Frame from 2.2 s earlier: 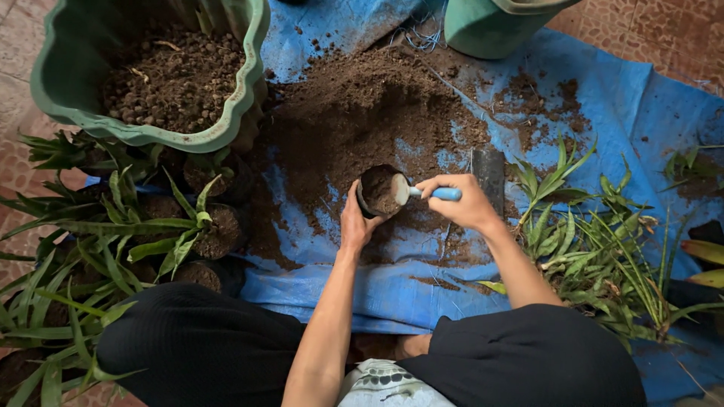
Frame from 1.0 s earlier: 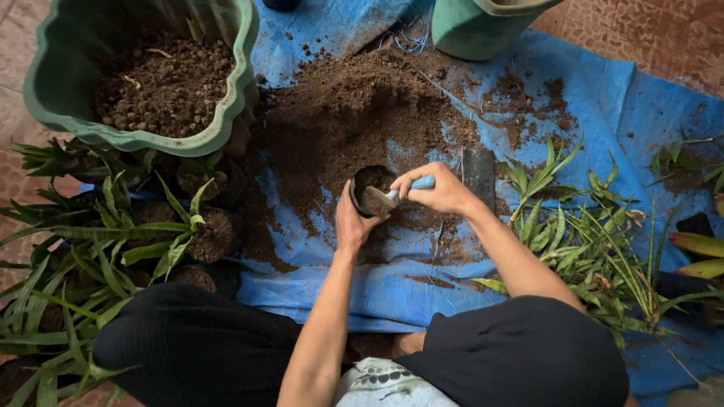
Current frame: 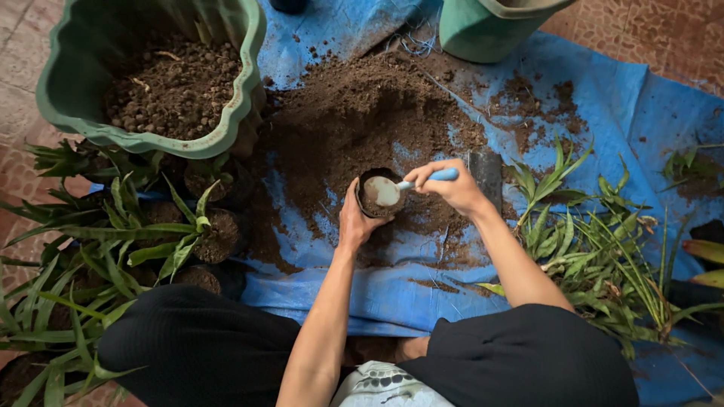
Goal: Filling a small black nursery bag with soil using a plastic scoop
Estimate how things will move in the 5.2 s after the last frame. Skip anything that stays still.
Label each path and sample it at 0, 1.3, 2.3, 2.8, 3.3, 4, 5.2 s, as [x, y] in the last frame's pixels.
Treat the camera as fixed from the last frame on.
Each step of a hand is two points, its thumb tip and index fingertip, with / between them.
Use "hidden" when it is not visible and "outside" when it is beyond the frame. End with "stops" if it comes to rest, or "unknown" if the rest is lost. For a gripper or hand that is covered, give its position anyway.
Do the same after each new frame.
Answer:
plastic scoop with blue handle: [409, 184] [406, 188] [394, 204] [393, 203] [393, 207] [391, 207] [384, 210]
right hand: [416, 189]/[414, 184] [414, 192]/[414, 185] [390, 224]/[387, 215] [386, 219]/[385, 211] [388, 228]/[385, 218] [385, 225]/[384, 216] [378, 228]/[377, 220]

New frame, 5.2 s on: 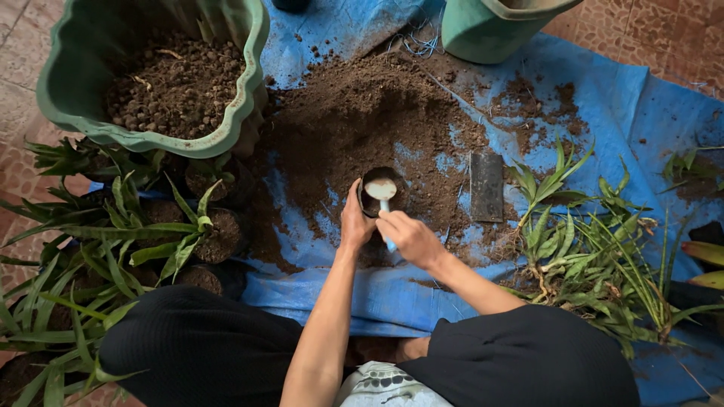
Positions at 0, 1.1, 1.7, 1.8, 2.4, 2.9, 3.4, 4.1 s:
plastic scoop with blue handle: [385, 210] [404, 192] [405, 184] [409, 183] [414, 187] [408, 202] [408, 192] [404, 194]
right hand: [379, 228]/[378, 219] [396, 205]/[397, 202] [417, 189]/[406, 189] [421, 187]/[411, 192] [418, 198]/[413, 195] [414, 212]/[407, 207] [420, 199]/[412, 193] [415, 199]/[410, 193]

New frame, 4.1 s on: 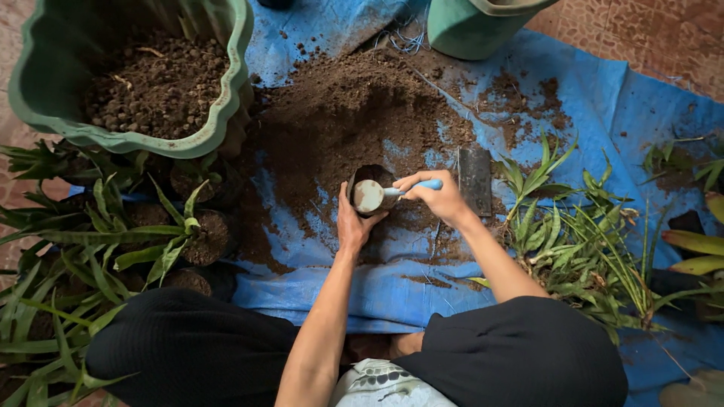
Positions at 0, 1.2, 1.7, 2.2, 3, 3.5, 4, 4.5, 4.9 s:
plastic scoop with blue handle: [395, 191] [399, 182] [402, 177] [393, 184] [389, 185] [404, 180] [390, 184] [396, 184] [404, 184]
right hand: [406, 196]/[401, 190] [400, 181]/[401, 173] [404, 176]/[404, 172] [392, 185]/[392, 181] [389, 186]/[389, 182] [404, 183]/[402, 176] [391, 185]/[389, 180] [396, 187]/[395, 181] [410, 189]/[407, 180]

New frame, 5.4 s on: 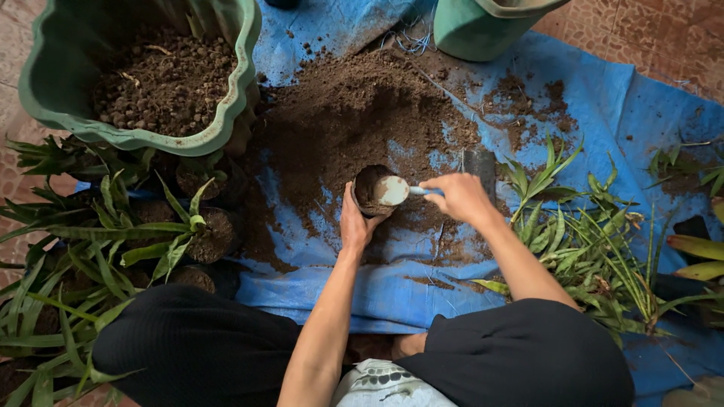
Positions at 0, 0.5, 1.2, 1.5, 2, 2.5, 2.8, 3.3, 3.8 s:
plastic scoop with blue handle: [415, 190] [413, 198] [397, 192] [390, 191] [401, 187] [402, 187] [390, 183] [387, 184] [400, 185]
right hand: [427, 197]/[426, 188] [424, 205]/[420, 196] [410, 199]/[410, 193] [406, 196]/[406, 191] [417, 193]/[414, 187] [422, 185]/[427, 189] [413, 184]/[416, 186] [410, 187]/[412, 189] [416, 193]/[419, 188]

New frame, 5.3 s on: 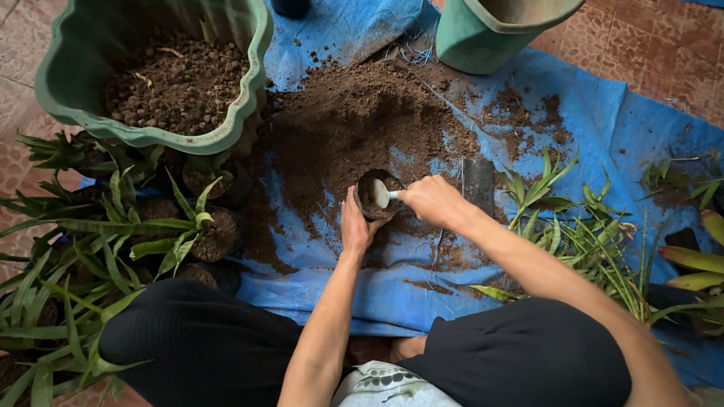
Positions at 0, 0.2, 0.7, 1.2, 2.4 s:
right hand: [416, 201]/[408, 200] [409, 198]/[407, 197] [415, 203]/[417, 200] [426, 193]/[429, 194] [413, 192]/[414, 189]

